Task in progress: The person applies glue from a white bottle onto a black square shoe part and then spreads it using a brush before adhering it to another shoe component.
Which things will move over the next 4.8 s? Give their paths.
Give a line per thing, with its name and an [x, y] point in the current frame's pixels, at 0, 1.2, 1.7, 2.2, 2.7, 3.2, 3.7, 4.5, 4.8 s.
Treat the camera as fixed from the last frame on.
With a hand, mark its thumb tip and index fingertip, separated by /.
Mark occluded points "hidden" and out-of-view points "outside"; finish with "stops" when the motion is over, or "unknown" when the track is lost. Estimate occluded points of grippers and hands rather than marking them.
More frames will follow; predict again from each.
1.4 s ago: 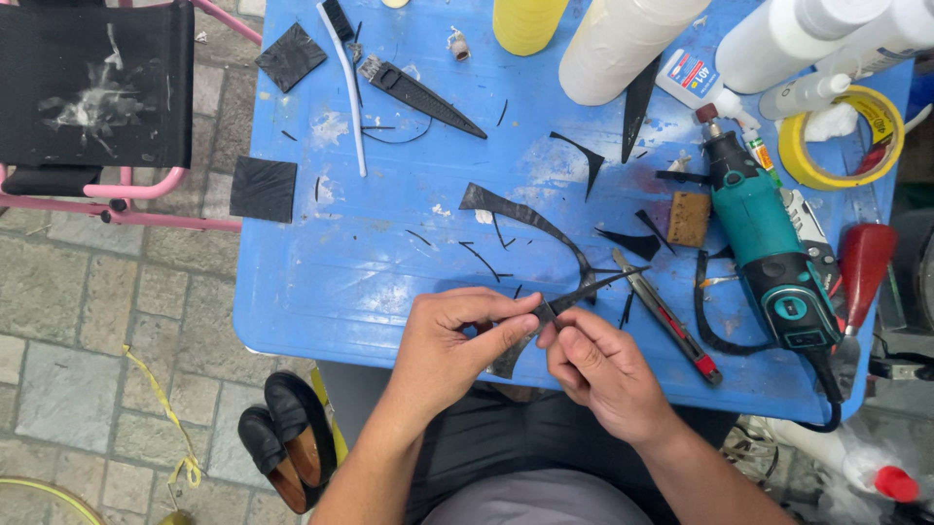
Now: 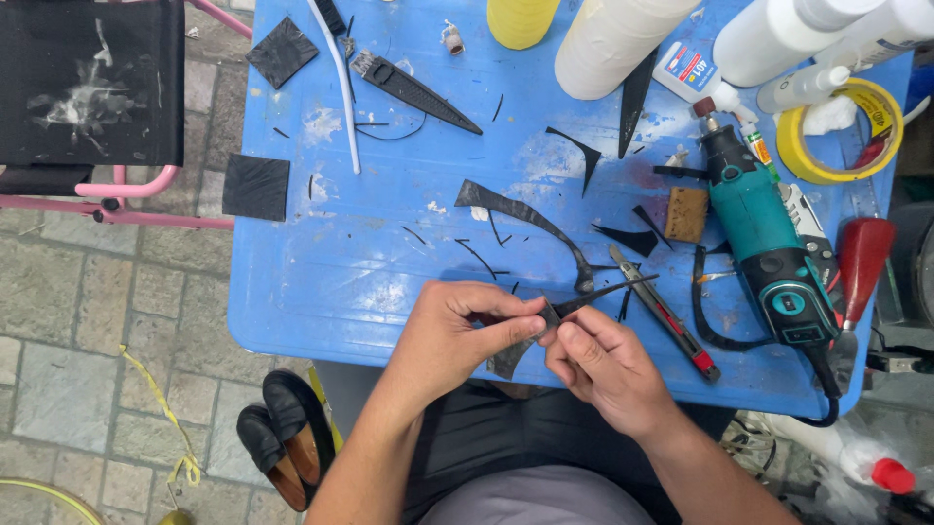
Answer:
curved black rubber piece: [531, 330] [524, 343] [550, 306] [564, 276] [564, 300] [487, 281] [527, 320] stops
small metal thread snips: [556, 318] [561, 313] [601, 273] [637, 263] [645, 303] [639, 357] [539, 329] stops
left hand: [538, 326]/[539, 307] [544, 323]/[550, 309] [522, 294]/[538, 262] outside [548, 319]/[542, 277] [482, 311]/[476, 271] [512, 349]/[506, 305] stops
right hand: [574, 328]/[550, 346] [584, 321]/[563, 339] [581, 291]/[575, 284] [595, 279]/[602, 264] [616, 322]/[607, 300] [652, 371]/[610, 354] [558, 351]/[528, 367] [548, 354]/[520, 360] [552, 354]/[521, 356]

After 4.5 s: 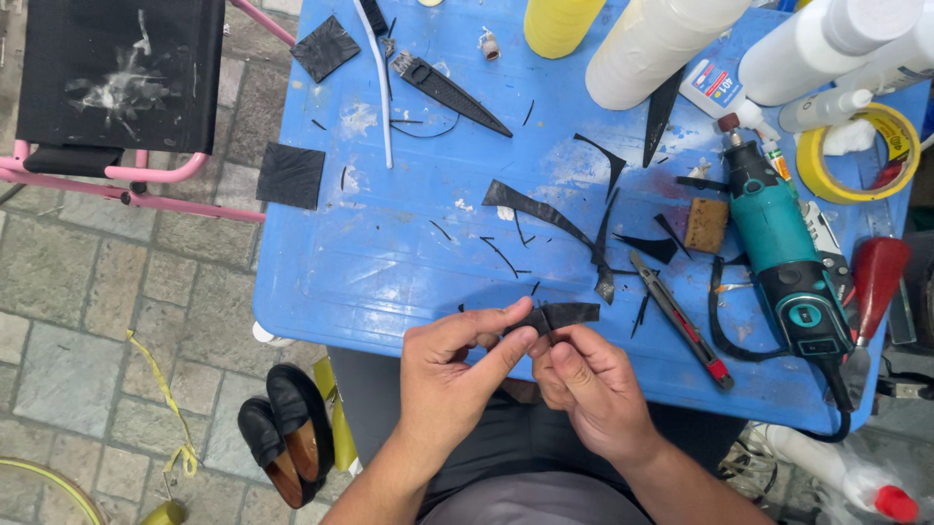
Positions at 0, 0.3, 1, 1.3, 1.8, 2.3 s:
curved black rubber piece: [547, 316] [544, 319] [542, 327] [549, 330] [544, 330] [487, 285]
small metal thread snips: [549, 327] [551, 327] [542, 324] [545, 324] [544, 324] [610, 341]
left hand: [528, 339]/[521, 299] [532, 339]/[528, 303] [522, 338]/[524, 312] [529, 342]/[530, 324] [523, 334]/[529, 320] [488, 290]/[484, 265]
right hand: [565, 349]/[537, 355] [568, 349]/[537, 352] [557, 351]/[534, 355] [562, 348]/[537, 361] [560, 344]/[533, 350] [609, 366]/[606, 328]

